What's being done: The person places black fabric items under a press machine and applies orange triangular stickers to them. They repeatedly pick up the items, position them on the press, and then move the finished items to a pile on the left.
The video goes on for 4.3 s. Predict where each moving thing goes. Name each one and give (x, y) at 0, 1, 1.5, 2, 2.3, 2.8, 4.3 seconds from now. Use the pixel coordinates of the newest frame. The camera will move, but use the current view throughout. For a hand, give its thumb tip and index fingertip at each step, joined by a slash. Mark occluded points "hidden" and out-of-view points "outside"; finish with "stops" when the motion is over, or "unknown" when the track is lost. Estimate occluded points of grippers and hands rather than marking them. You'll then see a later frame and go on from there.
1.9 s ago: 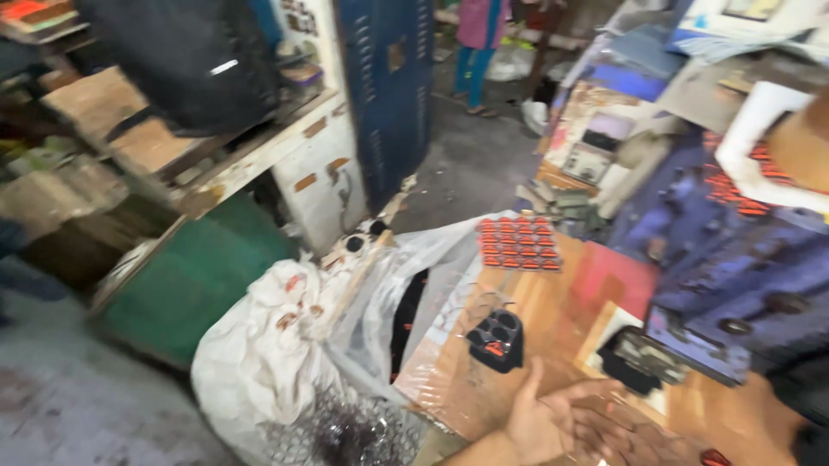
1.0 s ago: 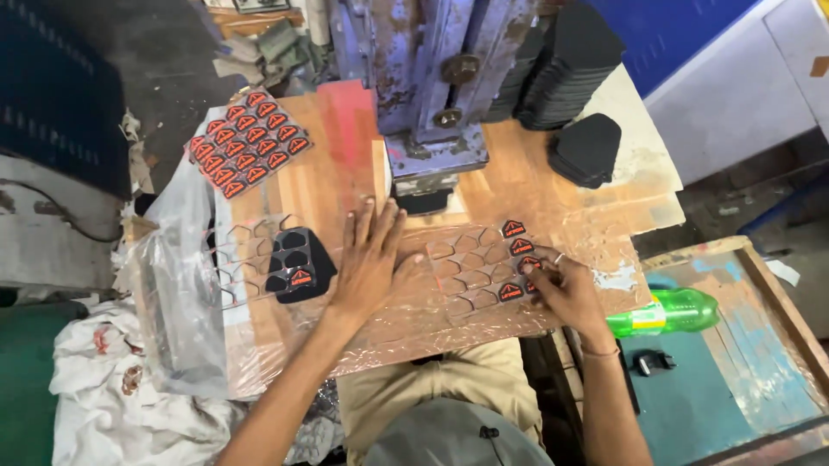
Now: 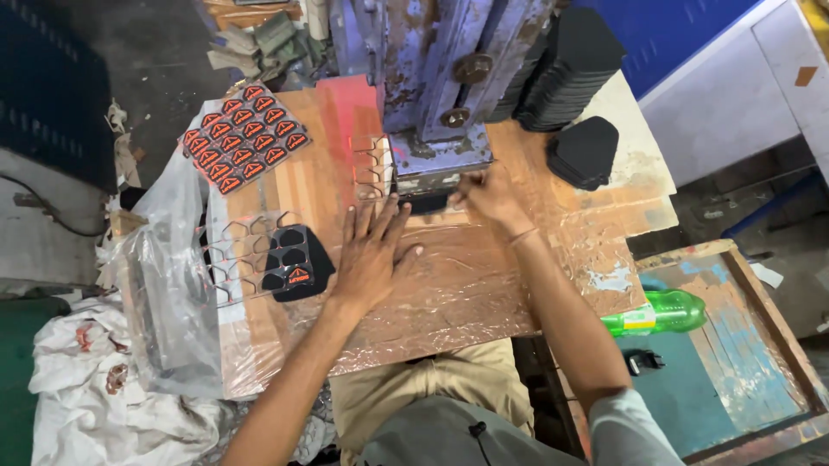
empty clear sticker backing sheet: (256, 256) (256, 256) (256, 256) (273, 277) (355, 281) (415, 353) hidden
clear sheet with a few orange stickers: (382, 168) (381, 174) (380, 174) (283, 229) stops
black fabric piece: (297, 263) (297, 263) (297, 263) (302, 275) (371, 273) (376, 281) hidden
left hand: (419, 249)/(405, 203) (417, 244)/(400, 200) (419, 244)/(402, 200) (287, 250)/(263, 225) (362, 260)/(346, 249) (375, 251)/(360, 283) (448, 330)/(462, 309)
right hand: (459, 181)/(453, 186) (455, 196)/(453, 191) (455, 193)/(455, 190) (502, 274)/(496, 258) (385, 274)/(381, 247) (456, 391)/(455, 382) (518, 271)/(516, 254)

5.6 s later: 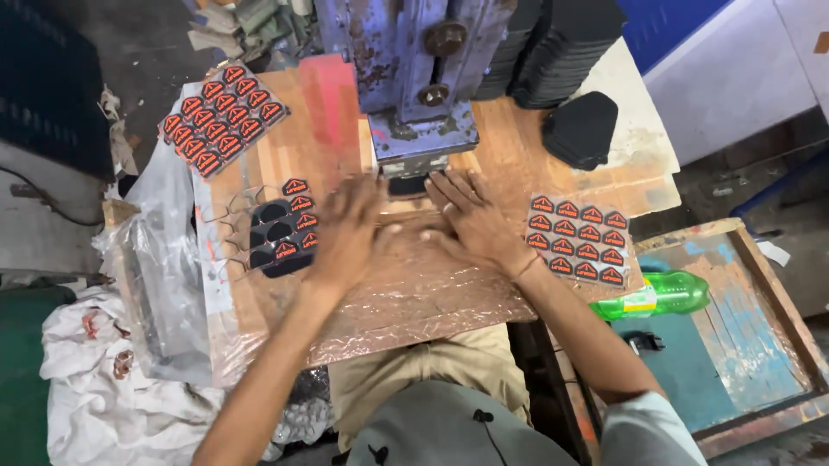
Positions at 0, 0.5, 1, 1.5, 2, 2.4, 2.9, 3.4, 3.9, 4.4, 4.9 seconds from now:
clear sheet with a few orange stickers: (268, 228) (268, 228) (268, 228) (268, 228) (268, 228) (268, 228) (209, 253) (363, 258) (382, 261) (541, 284) (498, 234)
full sheet of orange stickers: (576, 239) (576, 239) (616, 255) (450, 193) (455, 195) stops
black fabric piece: (280, 239) (280, 239) (280, 239) (280, 239) (280, 239) (280, 239) (230, 268) (377, 259) (382, 271) (364, 261) hidden
left hand: (396, 226)/(375, 177) (402, 229)/(387, 187) (399, 232)/(389, 189) (393, 220)/(390, 188) (405, 232)/(398, 193) (409, 233)/(401, 193) (212, 240)/(182, 214) (352, 258)/(345, 239) (366, 242)/(352, 266) (409, 296)/(410, 266) (235, 228)/(204, 202)
right hand: (425, 236)/(433, 183) (426, 222)/(435, 193) (650, 266)/(658, 252) (476, 187)/(476, 172) (481, 188)/(482, 168) (480, 188)/(482, 168) (517, 250)/(524, 227) (411, 255)/(400, 230) (399, 250)/(391, 239) (560, 293)/(547, 265) (548, 238)/(548, 221)

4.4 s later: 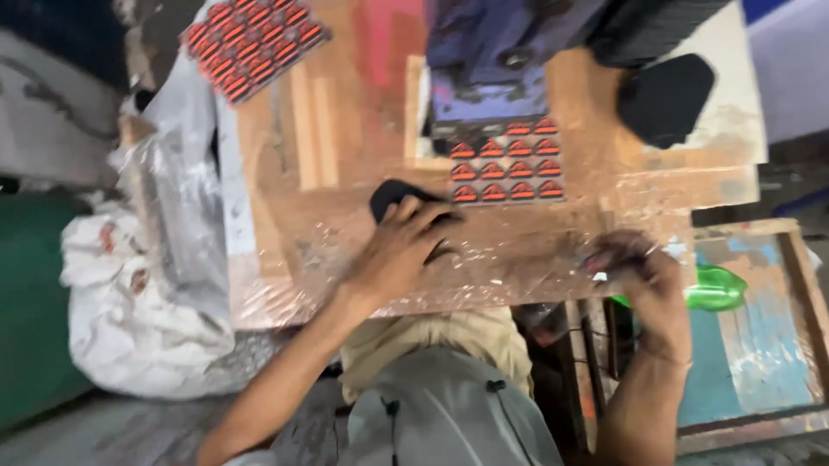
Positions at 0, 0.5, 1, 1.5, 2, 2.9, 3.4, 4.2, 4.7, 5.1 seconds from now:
clear sheet with a few orange stickers: (598, 265) (556, 203) (610, 205) (610, 205) (610, 205) (603, 208) (445, 162) (432, 144) stops
full sheet of orange stickers: (505, 163) (505, 163) (502, 143) (314, 219) (290, 204) (290, 204) (290, 204) (290, 204) (290, 204) (276, 222)
black fabric piece: (461, 145) (461, 145) (449, 118) (256, 162) (242, 153) (242, 153) (242, 153) (242, 153) (242, 153) (209, 174)
black fabric piece: hidden hidden (691, 75) (580, 138) (471, 122) stops
left hand: (451, 257)/(457, 226) (269, 157)/(236, 123) (454, 123)/(447, 87) (270, 187)/(256, 166) (442, 174)/(433, 117) (441, 180)/(437, 132) (437, 178)/(437, 132) (434, 172)/(443, 130) (431, 178)/(440, 134) (226, 200)/(207, 185)
right hand: (612, 276)/(603, 244) (606, 213)/(610, 195) (662, 130)/(710, 85) (583, 210)/(574, 192) (465, 189)/(483, 131) (627, 200)/(667, 191) (503, 183)/(495, 177) (475, 155)/(477, 132) (476, 158)/(480, 137) (519, 234)/(521, 214)

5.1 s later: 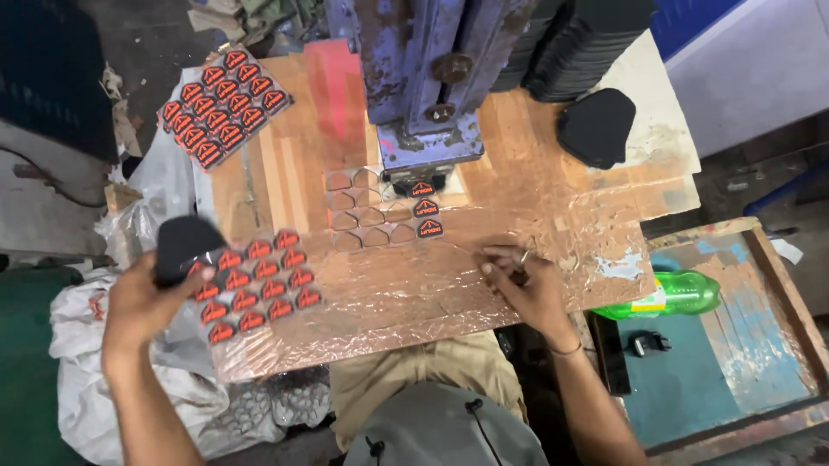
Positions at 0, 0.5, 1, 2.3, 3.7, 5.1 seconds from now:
clear sheet with a few orange stickers: (383, 207) (383, 207) (383, 207) (360, 246) (273, 235) (273, 235)
full sheet of orange stickers: (256, 286) (401, 278) (527, 255) (576, 251) (576, 251) (466, 187)
black fabric piece: (189, 250) (345, 239) (289, 257) hidden hidden hidden
black fabric piece: (417, 184) (417, 184) (417, 184) (361, 180) (294, 179) (294, 179)
black fabric piece: hidden hidden hidden (606, 131) (430, 173) (415, 186)
left hand: (207, 271)/(190, 258) (357, 257)/(332, 221) (301, 277)/(258, 227) (375, 211)/(357, 163) (417, 224)/(403, 184) (421, 235)/(407, 194)
right hand: (487, 272)/(487, 252) (419, 267)/(419, 258) (566, 235)/(566, 234) (608, 159)/(618, 145) (440, 221)/(446, 180) (492, 176)/(492, 159)

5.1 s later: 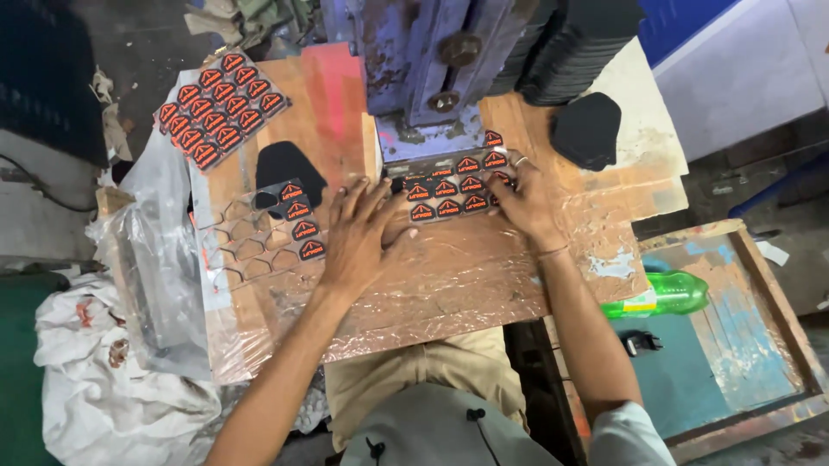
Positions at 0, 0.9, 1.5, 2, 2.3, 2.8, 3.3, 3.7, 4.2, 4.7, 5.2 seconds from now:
clear sheet with a few orange stickers: (268, 233) (252, 235) (375, 299) (411, 307) (457, 272) (443, 250) (565, 266) (565, 266) (565, 266) (565, 266) (609, 278)
full sheet of orange stickers: (460, 184) (456, 179) (456, 179) (456, 179) (456, 179) (456, 179) (461, 186) (411, 231) (263, 251) stops
black fabric piece: (290, 179) (273, 178) (383, 237) (372, 247) (202, 278) hidden hidden hidden hidden hidden hidden
black fabric piece: (412, 184) (412, 184) (412, 184) (412, 184) (412, 184) (412, 184) (408, 183) (354, 201) (210, 226) stops
black fabric piece: hidden hidden hidden hidden hidden hidden hidden (591, 131) (416, 193) (419, 183) (417, 186)
left hand: (415, 232)/(401, 192) (263, 209)/(177, 171) (378, 256)/(381, 223) (379, 247)/(372, 219) (211, 276)/(169, 254) (296, 220)/(286, 187) (418, 183)/(407, 153) (371, 222)/(354, 182) (358, 222)/(334, 165) (407, 230)/(393, 186) (404, 234)/(393, 192)
right hand: (485, 174)/(485, 157) (513, 232)/(523, 202) (399, 260)/(397, 247) (447, 303)/(440, 299) (510, 247)/(510, 236) (459, 273)/(460, 252) (609, 212)/(625, 193) (607, 151)/(607, 146) (425, 250)/(437, 194) (429, 224)/(437, 184) (651, 293)/(651, 277)

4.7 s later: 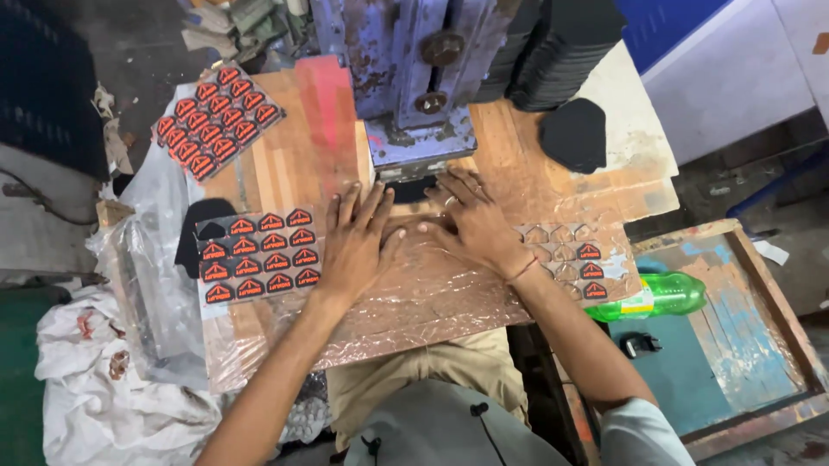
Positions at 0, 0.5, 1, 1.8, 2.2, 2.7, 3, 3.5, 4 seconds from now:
clear sheet with a few orange stickers: (557, 263) (601, 277) (379, 215) (375, 199) stops
full sheet of orange stickers: (260, 256) (260, 256) (260, 256) (260, 256) (260, 256) (248, 284) (381, 298) (434, 298) (541, 234)
black fabric piece: (206, 236) (206, 236) (206, 236) (206, 236) (206, 236) (182, 265) (321, 278) (357, 253) (180, 267)
left hand: (402, 235)/(387, 192) (399, 239)/(388, 198) (399, 238)/(388, 201) (394, 231)/(390, 194) (393, 230)/(389, 192) (201, 288)/(174, 284) (346, 302)/(323, 255) (382, 294)/(342, 215) (179, 277)/(169, 263)
right hand: (423, 229)/(430, 190) (643, 292)/(643, 276) (421, 216)/(416, 208) (420, 207)/(429, 187) (421, 206)/(425, 186) (468, 280)/(468, 260) (408, 282)/(407, 237) (470, 301)/(463, 293) (570, 231)/(579, 236)

